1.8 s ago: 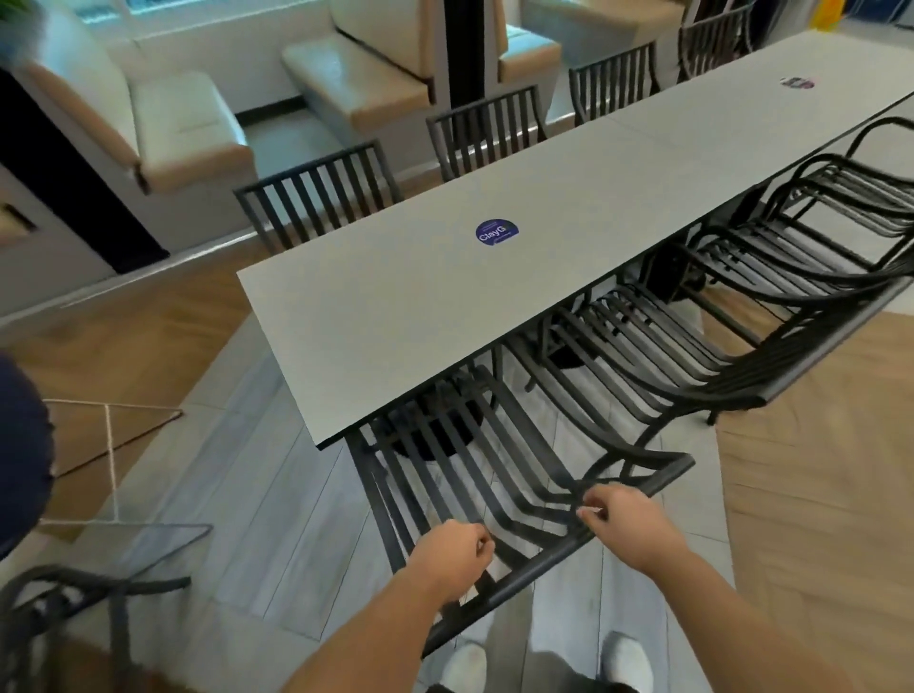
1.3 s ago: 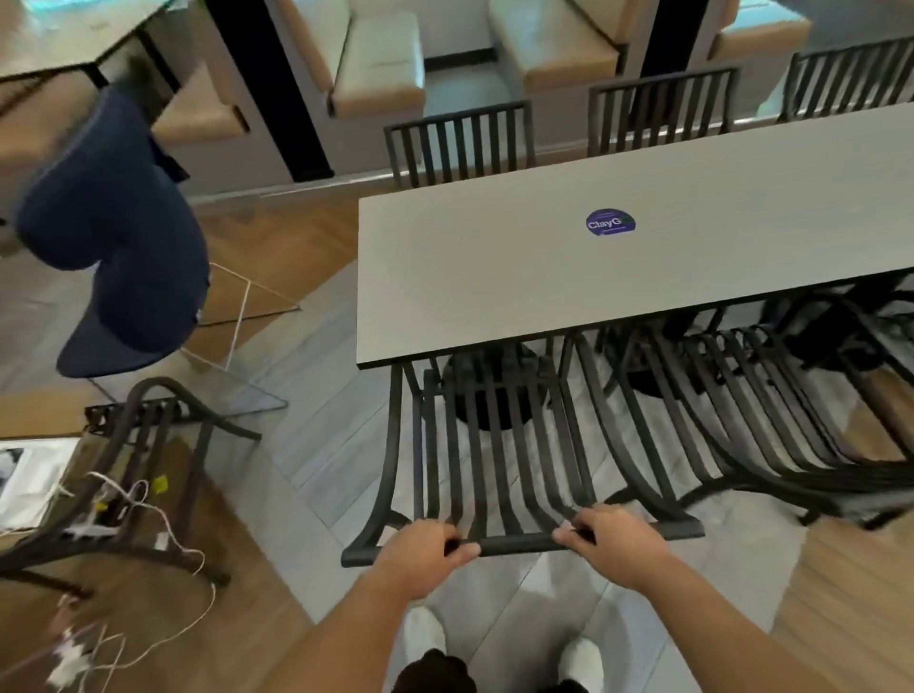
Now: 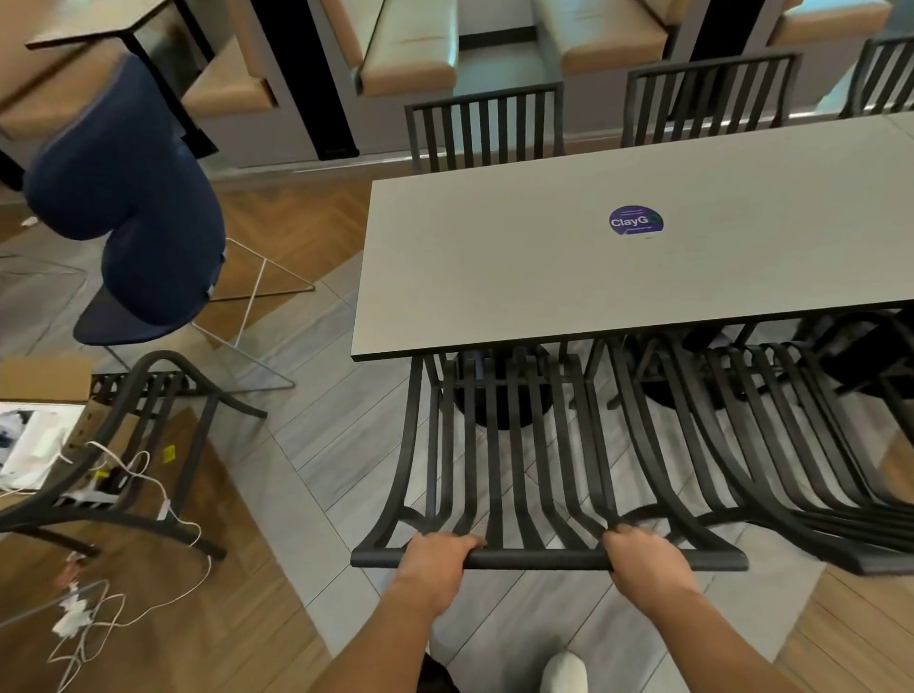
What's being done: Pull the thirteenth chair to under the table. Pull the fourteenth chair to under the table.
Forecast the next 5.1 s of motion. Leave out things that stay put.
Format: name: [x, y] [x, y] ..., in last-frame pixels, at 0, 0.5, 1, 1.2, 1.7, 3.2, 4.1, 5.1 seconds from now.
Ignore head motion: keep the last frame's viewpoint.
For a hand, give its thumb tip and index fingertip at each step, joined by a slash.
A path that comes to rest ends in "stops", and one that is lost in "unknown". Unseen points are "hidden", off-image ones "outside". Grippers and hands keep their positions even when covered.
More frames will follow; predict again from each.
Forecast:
black slatted armchair: [514, 464] [519, 444] [521, 432] stops
black slatted armchair: [793, 446] [793, 446] [793, 446] [793, 446] [793, 446] [793, 446] [846, 460] [890, 436]
left hand: [449, 560]/[483, 529] [457, 529]/[487, 499] [469, 503]/[496, 476] [471, 501]/[496, 477] [494, 505]/[498, 475] outside outside outside
right hand: [611, 556]/[605, 544] [616, 520]/[609, 512] [620, 489]/[613, 482] [619, 489]/[612, 481] [601, 500]/[602, 473] outside outside outside

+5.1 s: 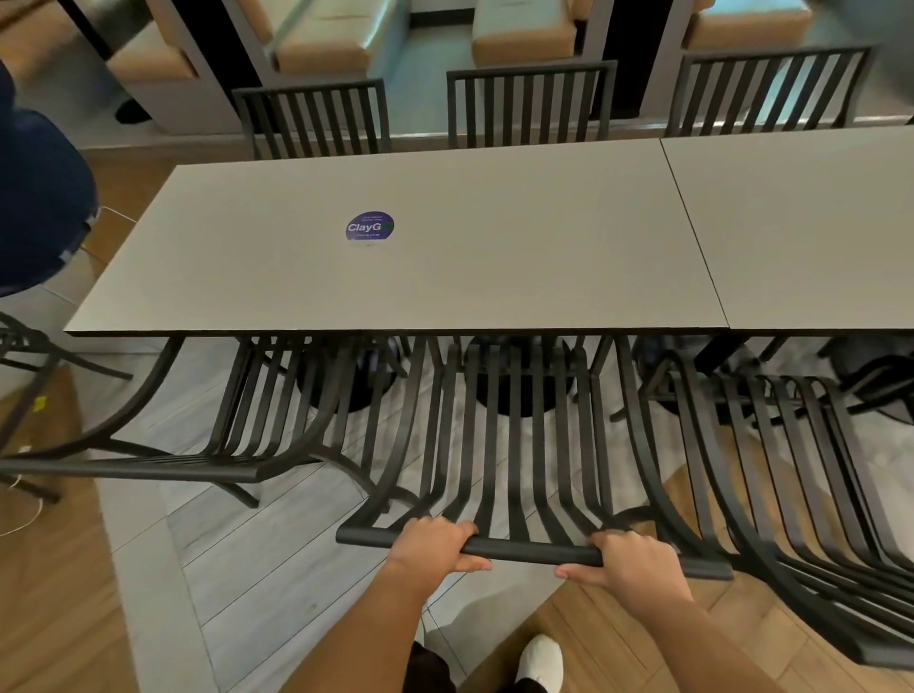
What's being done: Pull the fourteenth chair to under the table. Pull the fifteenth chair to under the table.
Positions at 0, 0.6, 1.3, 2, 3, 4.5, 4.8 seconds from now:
black slatted armchair: [517, 454] [526, 436] [529, 431] [530, 431] [541, 417] stops
black slatted armchair: [800, 483] [800, 483] [800, 483] [800, 483] [800, 483] [786, 507] [797, 503]
left hand: [487, 560]/[467, 533] [516, 514]/[489, 496] [524, 498]/[493, 478] [532, 497]/[501, 479] [837, 536]/[813, 524] outside outside
right hand: [553, 570]/[589, 557] [579, 519]/[611, 513] [595, 494]/[617, 488] [587, 497]/[619, 493] [906, 570]/[902, 581] outside outside

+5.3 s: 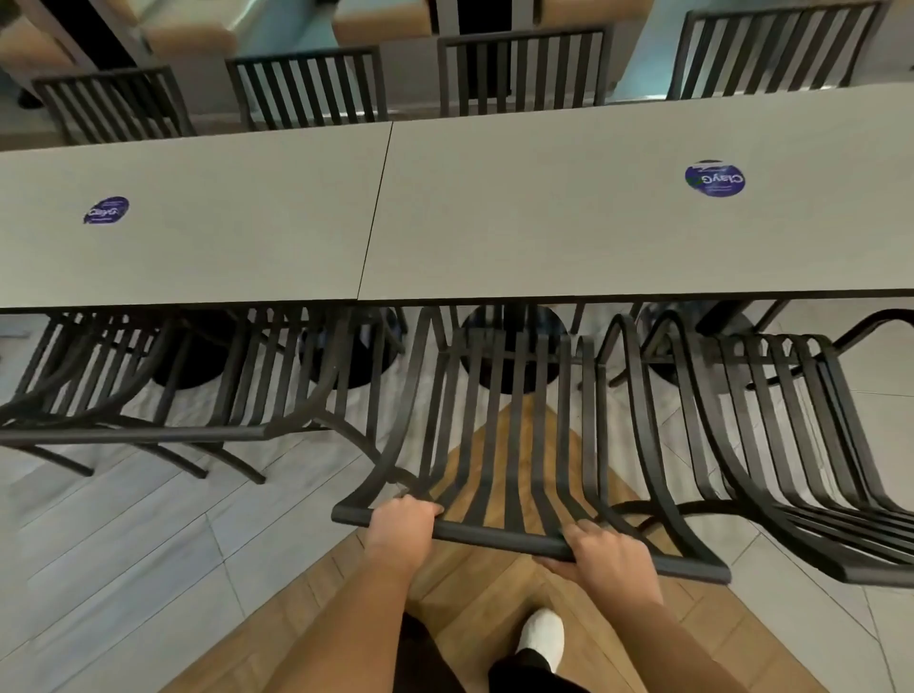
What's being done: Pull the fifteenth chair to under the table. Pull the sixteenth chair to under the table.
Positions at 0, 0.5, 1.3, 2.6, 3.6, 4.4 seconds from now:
black slatted armchair: [514, 443] [522, 410] [520, 399] [522, 401] [519, 391] [519, 391]
left hand: [416, 514]/[443, 492] [440, 462]/[461, 447] [449, 448]/[470, 430] [449, 450]/[473, 431] [714, 445]/[691, 449] outside/[904, 520]
right hand: [536, 555]/[562, 542] [558, 490]/[582, 479] [565, 469]/[588, 455] [588, 457]/[579, 448] [792, 457]/[785, 457] outside

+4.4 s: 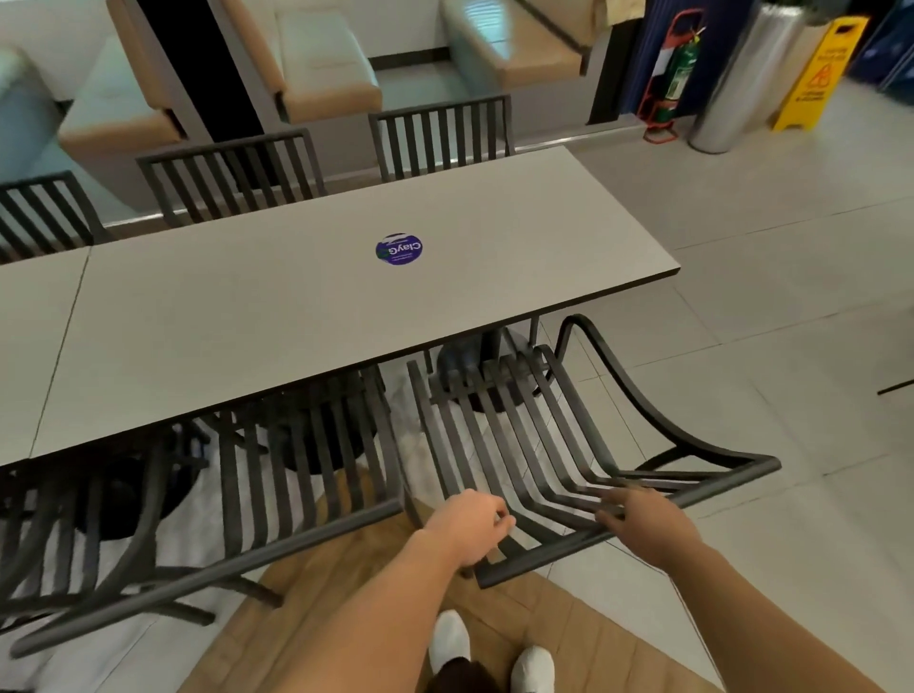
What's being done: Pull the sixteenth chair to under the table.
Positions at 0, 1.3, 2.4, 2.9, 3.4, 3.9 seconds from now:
black slatted armchair: [540, 446] [548, 452] [546, 402] [547, 403] [543, 405] [550, 405]
left hand: [513, 513]/[507, 516] [578, 535]/[590, 504] [585, 436]/[591, 419] [583, 433]/[591, 413] [584, 435]/[590, 410] [595, 435]/[599, 410]
right hand: [598, 511]/[601, 504] [703, 510]/[699, 491] [684, 414]/[674, 404] [673, 411]/[666, 391] [686, 397]/[667, 391] [694, 392]/[685, 394]

